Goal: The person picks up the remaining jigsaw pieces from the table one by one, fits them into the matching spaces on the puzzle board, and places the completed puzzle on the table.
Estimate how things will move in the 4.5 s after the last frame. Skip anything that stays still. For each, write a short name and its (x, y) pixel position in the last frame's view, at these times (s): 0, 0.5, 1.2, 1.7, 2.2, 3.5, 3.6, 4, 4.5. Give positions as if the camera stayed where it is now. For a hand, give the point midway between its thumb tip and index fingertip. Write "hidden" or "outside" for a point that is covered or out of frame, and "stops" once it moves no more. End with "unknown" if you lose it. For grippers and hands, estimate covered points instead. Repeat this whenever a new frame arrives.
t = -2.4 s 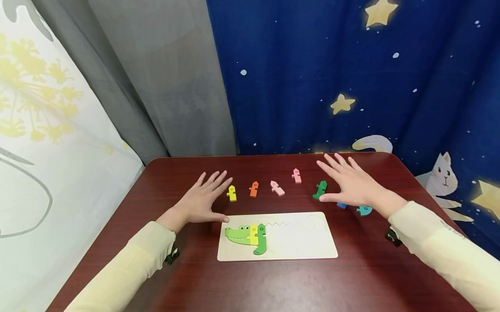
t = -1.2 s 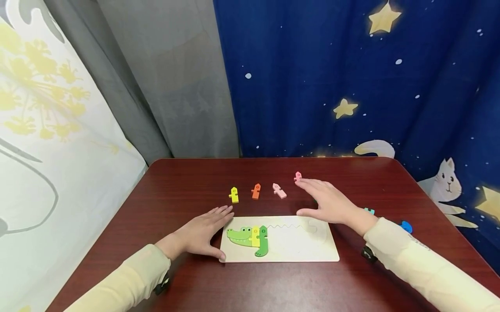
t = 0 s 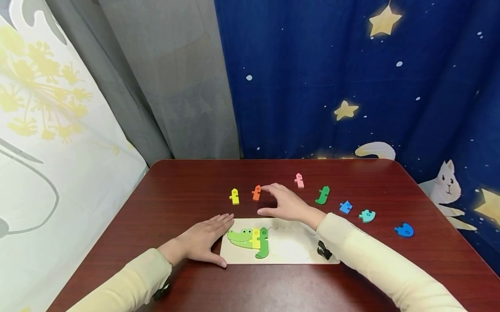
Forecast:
right hand: (255, 201) (243, 201) (232, 202) stops

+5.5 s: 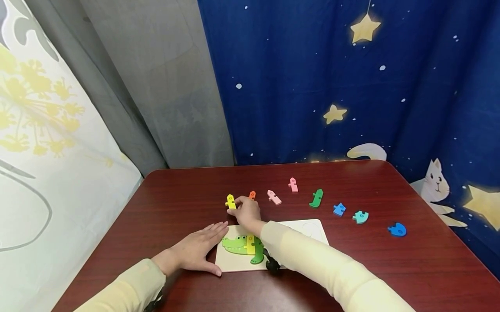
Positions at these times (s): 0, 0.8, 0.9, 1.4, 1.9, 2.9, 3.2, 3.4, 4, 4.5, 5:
yellow jigsaw piece: (230, 202) (241, 198) (242, 199) (251, 198) (256, 202) (265, 219) (267, 225) (267, 227) (267, 236) (266, 237) (266, 240)
right hand: (226, 207) (236, 205) (237, 205) (246, 206) (252, 211) (262, 230) (263, 235) (264, 238) (264, 246) (264, 248) (263, 251)

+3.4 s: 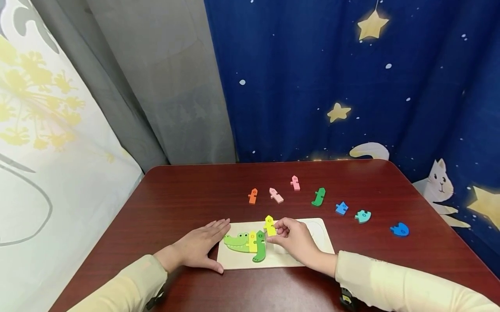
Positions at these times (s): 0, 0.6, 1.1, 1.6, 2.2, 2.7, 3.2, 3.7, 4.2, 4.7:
yellow jigsaw piece: (270, 225) (270, 234) (269, 235) (268, 238) stops
right hand: (267, 236) (267, 245) (266, 247) (265, 249) (265, 250) (266, 251) (265, 251) (266, 251) (267, 251) (268, 241)

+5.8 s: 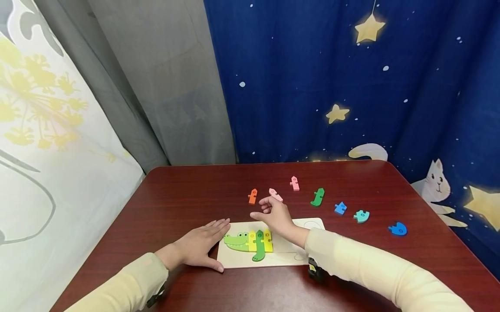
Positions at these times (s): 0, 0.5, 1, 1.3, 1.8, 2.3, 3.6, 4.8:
right hand: (251, 210) (249, 204) stops

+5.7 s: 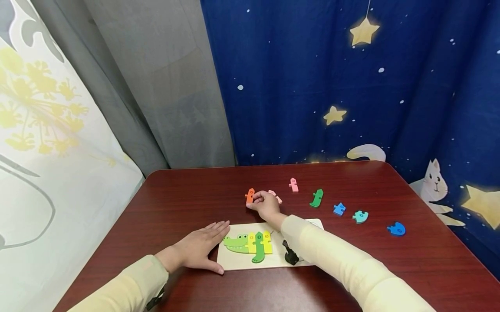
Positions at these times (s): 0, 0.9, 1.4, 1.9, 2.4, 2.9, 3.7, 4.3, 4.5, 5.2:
orange jigsaw piece: (250, 197) (252, 192) (257, 194) (261, 199) (265, 204) (271, 209) (275, 222) (276, 230) (276, 232) (276, 236)
right hand: (245, 203) (248, 199) (253, 202) (258, 207) (263, 213) (269, 218) (273, 231) (274, 241) (273, 242) (273, 248)

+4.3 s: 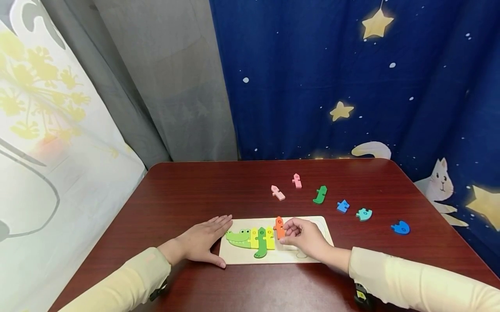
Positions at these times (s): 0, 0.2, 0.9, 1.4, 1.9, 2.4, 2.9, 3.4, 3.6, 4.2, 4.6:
orange jigsaw piece: (280, 227) (280, 229) (279, 233) (278, 235) stops
right hand: (277, 237) (276, 239) (277, 244) stops

